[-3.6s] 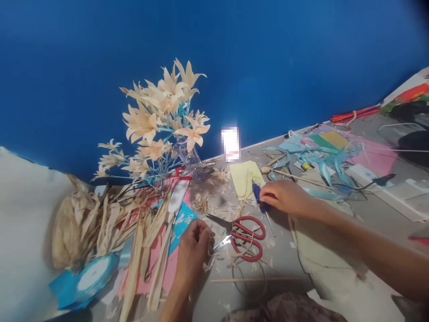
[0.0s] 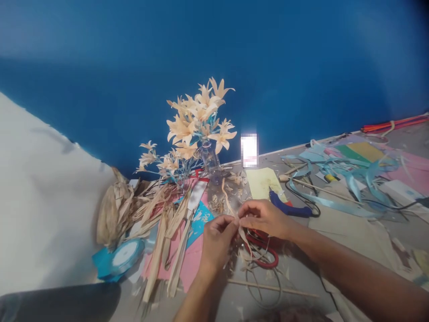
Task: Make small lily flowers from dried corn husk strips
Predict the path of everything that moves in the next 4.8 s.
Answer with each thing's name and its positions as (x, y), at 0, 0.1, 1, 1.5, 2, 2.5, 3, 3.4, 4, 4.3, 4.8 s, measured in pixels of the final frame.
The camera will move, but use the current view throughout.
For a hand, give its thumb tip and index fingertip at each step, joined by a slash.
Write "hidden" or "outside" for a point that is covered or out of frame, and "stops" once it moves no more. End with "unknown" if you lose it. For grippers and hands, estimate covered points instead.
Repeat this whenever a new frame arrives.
thin corn husk strip: (236, 220) (238, 221) (213, 250) (246, 227) (248, 234) (241, 221) (241, 222) (246, 223) (248, 217) (246, 224) (250, 221)
left hand: (240, 220)/(239, 231) (242, 221)/(242, 234) (213, 254)/(209, 267) (249, 225)/(248, 218) (248, 224)/(243, 230) (241, 220)/(240, 218) (236, 218)/(235, 217) (247, 223)/(241, 226) (232, 214)/(234, 213) (249, 223)/(249, 234) (248, 225)/(246, 230)
right hand: (238, 224)/(240, 223) (240, 222)/(241, 222) (254, 204)/(254, 207) (248, 235)/(250, 238) (245, 240)/(243, 244) (241, 238)/(250, 235) (243, 223)/(241, 225) (243, 216)/(243, 213) (245, 210)/(247, 212) (243, 216)/(243, 215) (247, 204)/(245, 207)

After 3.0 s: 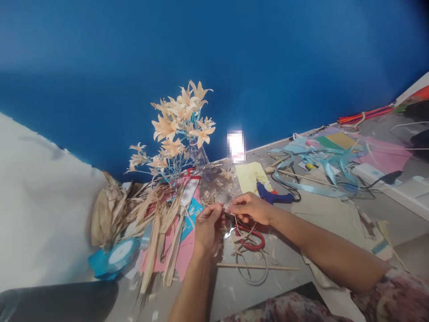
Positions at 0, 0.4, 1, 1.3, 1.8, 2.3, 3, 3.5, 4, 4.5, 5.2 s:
red-handled scissors: (245, 234) (245, 234) (245, 234) (245, 234) (245, 234) (243, 230) (232, 212) (234, 219) (234, 217) (243, 206) (242, 240)
thin corn husk strip: (228, 210) (233, 211) (234, 205) (233, 213) (236, 210) (216, 214) (201, 207) (200, 208) (206, 207) (213, 207) (232, 210)
left hand: (222, 206)/(223, 207) (232, 210)/(228, 214) (219, 204)/(222, 204) (235, 211)/(236, 221) (234, 212)/(234, 218) (217, 205)/(218, 209) (201, 202)/(207, 204) (201, 206)/(208, 209) (208, 206)/(215, 211) (216, 205)/(221, 208) (227, 208)/(233, 215)
right hand: (228, 210)/(229, 214) (229, 204)/(230, 203) (230, 199)/(234, 202) (229, 205)/(230, 205) (233, 194)/(233, 197) (246, 224)/(252, 225) (235, 208)/(230, 215) (235, 209)/(236, 229) (233, 207)/(235, 225) (234, 208)/(250, 209) (233, 196)/(238, 202)

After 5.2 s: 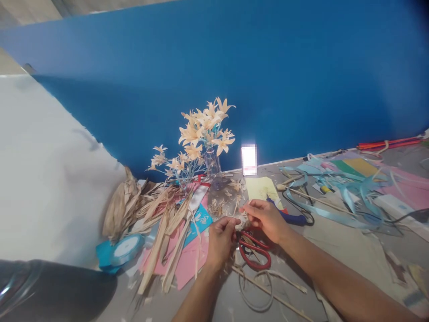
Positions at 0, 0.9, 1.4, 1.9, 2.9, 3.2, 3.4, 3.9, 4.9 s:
left hand: (235, 218)/(240, 226) (237, 223)/(232, 227) (229, 217)/(226, 218) (238, 222)/(240, 225) (237, 222)/(238, 224) (238, 220)/(237, 229) (237, 219)/(237, 229) (237, 222)/(233, 223) (229, 221)/(235, 229)
right hand: (244, 206)/(247, 214) (236, 237)/(239, 239) (240, 220)/(241, 221) (238, 219)/(241, 224) (239, 224)/(240, 230) (241, 226)/(242, 231) (240, 224)/(243, 230) (240, 224)/(243, 230) (236, 225)/(242, 230)

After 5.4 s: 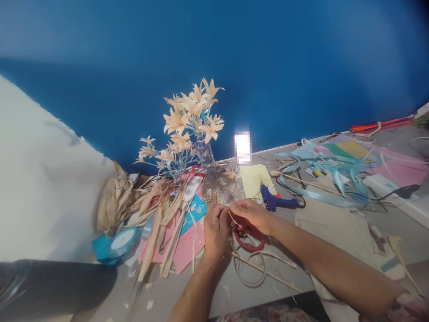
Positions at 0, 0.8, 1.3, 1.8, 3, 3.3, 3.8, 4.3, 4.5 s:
left hand: (225, 208)/(230, 215) (224, 208)/(228, 216) (220, 209)/(225, 215) (221, 209)/(226, 216) (233, 209)/(233, 214) (234, 211)/(229, 213) (231, 212)/(225, 212) (229, 207)/(233, 202) (226, 206)/(230, 203)
right hand: (229, 208)/(230, 217) (230, 214)/(229, 212) (232, 220)/(230, 219) (228, 215)/(231, 219) (232, 209)/(230, 210) (232, 210)/(230, 211) (234, 211)/(232, 212) (229, 208)/(231, 215) (228, 213)/(230, 219)

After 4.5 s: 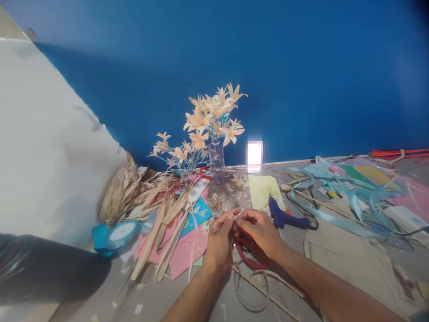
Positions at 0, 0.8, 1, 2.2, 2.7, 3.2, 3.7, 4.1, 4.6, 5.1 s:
thin corn husk strip: (236, 217) (236, 223) (235, 223) (237, 218) (240, 220) (238, 221) (242, 220) (231, 215) (230, 217) (233, 206)
left hand: (235, 213)/(238, 211) (237, 217)/(231, 227) (236, 216)/(230, 224) (240, 216)/(238, 225) (244, 220)/(244, 228) (245, 219)/(243, 227) (244, 222)/(245, 230) (233, 213)/(229, 218) (232, 214)/(228, 219) (237, 209)/(232, 212)
right hand: (236, 221)/(237, 229) (238, 227)/(242, 233) (237, 222)/(238, 231) (239, 219)/(239, 220) (241, 219)/(245, 224) (239, 219)/(241, 222) (245, 218)/(245, 222) (261, 190)/(263, 200) (266, 185)/(265, 195) (262, 188)/(261, 192)

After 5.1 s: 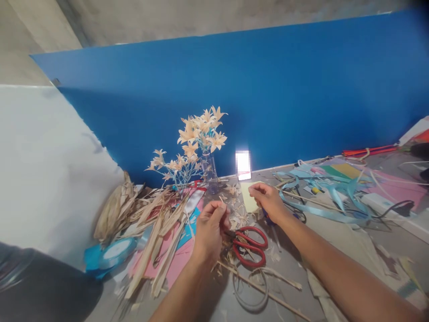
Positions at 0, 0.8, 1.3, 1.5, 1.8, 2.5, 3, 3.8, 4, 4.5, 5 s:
thin corn husk strip: (223, 204) (220, 210) (220, 212) (220, 212) (221, 212) (225, 211) (232, 212) (233, 213) (234, 214) (233, 214) (231, 217)
small corn husk petal piece: hidden hidden hidden (235, 186) (234, 186) (233, 214) (236, 217) (236, 217) (236, 216) (234, 210) (234, 213)
left hand: (227, 205)/(224, 210) (223, 210)/(220, 215) (223, 210)/(220, 215) (223, 210)/(220, 216) (223, 211)/(221, 215) (227, 209)/(225, 215) (235, 212)/(233, 217) (236, 213)/(237, 220) (236, 213)/(238, 222) (235, 214)/(233, 219) (231, 212)/(229, 218)
right hand: (250, 188)/(250, 193) (229, 191)/(232, 187) (232, 182)/(235, 182) (234, 185)/(235, 184) (232, 187)/(233, 184) (229, 203)/(234, 208) (234, 208)/(236, 215) (233, 209)/(236, 213) (233, 209)/(236, 213) (233, 211)/(235, 214) (232, 215)/(236, 217)

